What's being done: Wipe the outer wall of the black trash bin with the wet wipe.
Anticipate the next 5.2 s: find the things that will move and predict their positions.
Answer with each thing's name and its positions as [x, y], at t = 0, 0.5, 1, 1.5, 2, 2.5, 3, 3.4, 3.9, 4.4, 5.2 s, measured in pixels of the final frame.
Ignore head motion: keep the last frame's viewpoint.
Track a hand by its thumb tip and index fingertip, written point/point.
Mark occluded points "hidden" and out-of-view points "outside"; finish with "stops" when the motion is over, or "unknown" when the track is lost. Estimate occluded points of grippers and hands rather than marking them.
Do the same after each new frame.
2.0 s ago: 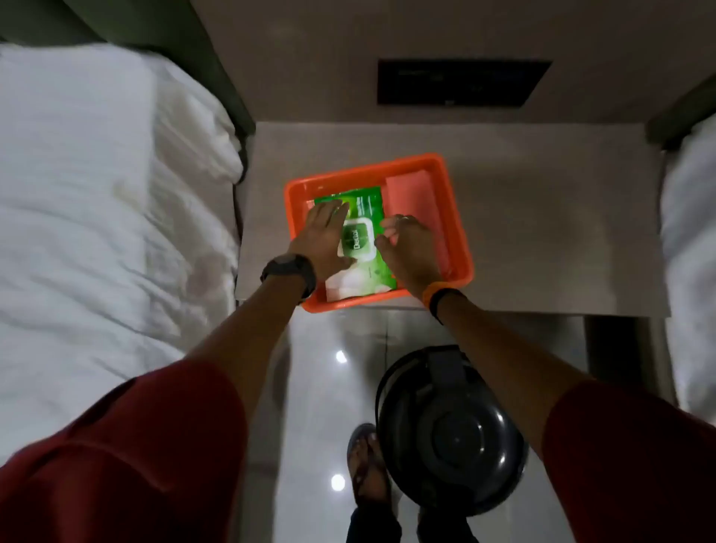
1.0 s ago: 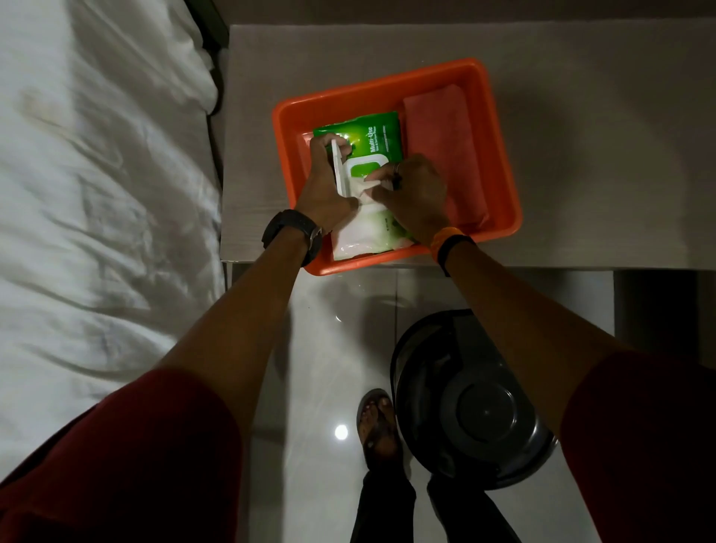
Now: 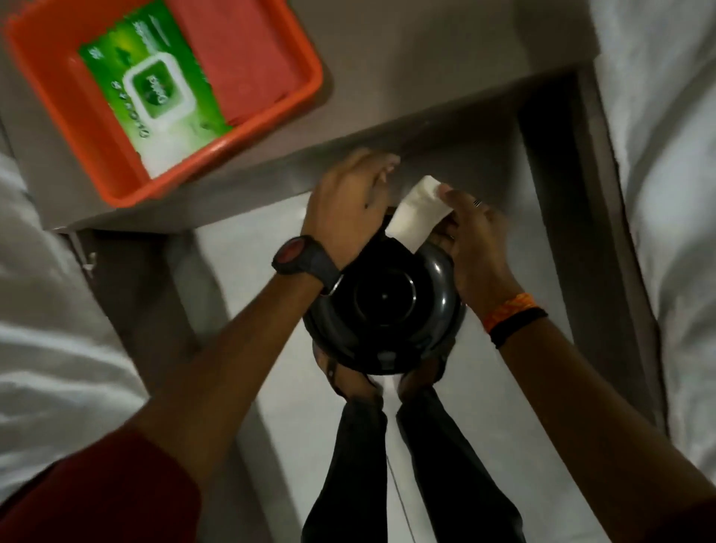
white wet wipe: [418, 213] [465, 254] [503, 245] [393, 292] [340, 275] [307, 260] [355, 264] [378, 257] [386, 260] [388, 243] [422, 250]
black pedal trash bin: [384, 297] [384, 297] [380, 290] [339, 309] [307, 309] [296, 310] [296, 310] [300, 306] [304, 307] [336, 308] [342, 290]
left hand: [379, 180]/[393, 161] [457, 237]/[461, 227] [457, 289]/[465, 250] [385, 308]/[375, 307] [321, 290]/[318, 299] [290, 308]/[287, 316] [289, 306]/[285, 311] [295, 278]/[291, 286] [312, 278]/[306, 290] [327, 266]/[321, 280] [305, 197]/[318, 223]
right hand: [442, 194]/[433, 195] [503, 248]/[490, 252] [512, 250]/[517, 247] [389, 332]/[380, 297] [332, 311]/[322, 282] [315, 278]/[305, 260] [353, 282]/[348, 259] [368, 269]/[366, 248] [378, 277]/[376, 257] [376, 253]/[365, 243] [420, 262]/[419, 255]

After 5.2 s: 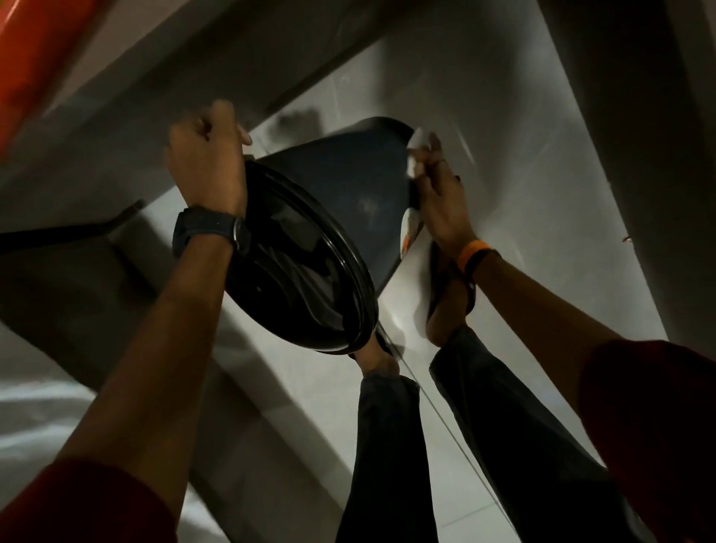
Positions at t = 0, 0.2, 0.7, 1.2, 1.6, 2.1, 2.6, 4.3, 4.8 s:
white wet wipe: [417, 151] [385, 156] [415, 173] [409, 182] [383, 157] [403, 156] hidden hidden hidden
black pedal trash bin: [324, 233] [330, 227] [342, 252] [360, 233] [361, 216] [365, 226] [354, 187] [353, 174] [371, 188]
left hand: [220, 103]/[250, 138] [189, 74]/[230, 116] [328, 164]/[340, 190] [377, 132]/[338, 166] [287, 104]/[261, 152] [302, 110]/[270, 156] [294, 106]/[280, 60] [452, 251]/[454, 230] [459, 266]/[480, 178]
right hand: [418, 169]/[415, 162] [384, 187]/[375, 163] [415, 183]/[410, 164] [409, 219]/[391, 199] [402, 209]/[383, 181] [417, 186]/[389, 157] [450, 147]/[416, 146] [426, 273]/[411, 271] unknown

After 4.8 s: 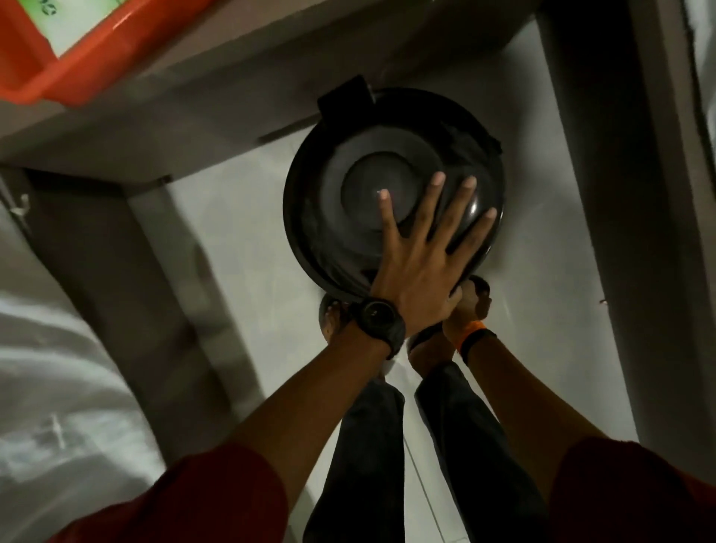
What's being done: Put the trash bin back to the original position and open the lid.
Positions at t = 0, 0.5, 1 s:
white wet wipe: hidden [468, 298] [500, 282]
black pedal trash bin: [392, 196] [382, 188] [397, 173]
left hand: [453, 282]/[484, 207] [446, 279]/[464, 215] [303, 147]/[269, 83]

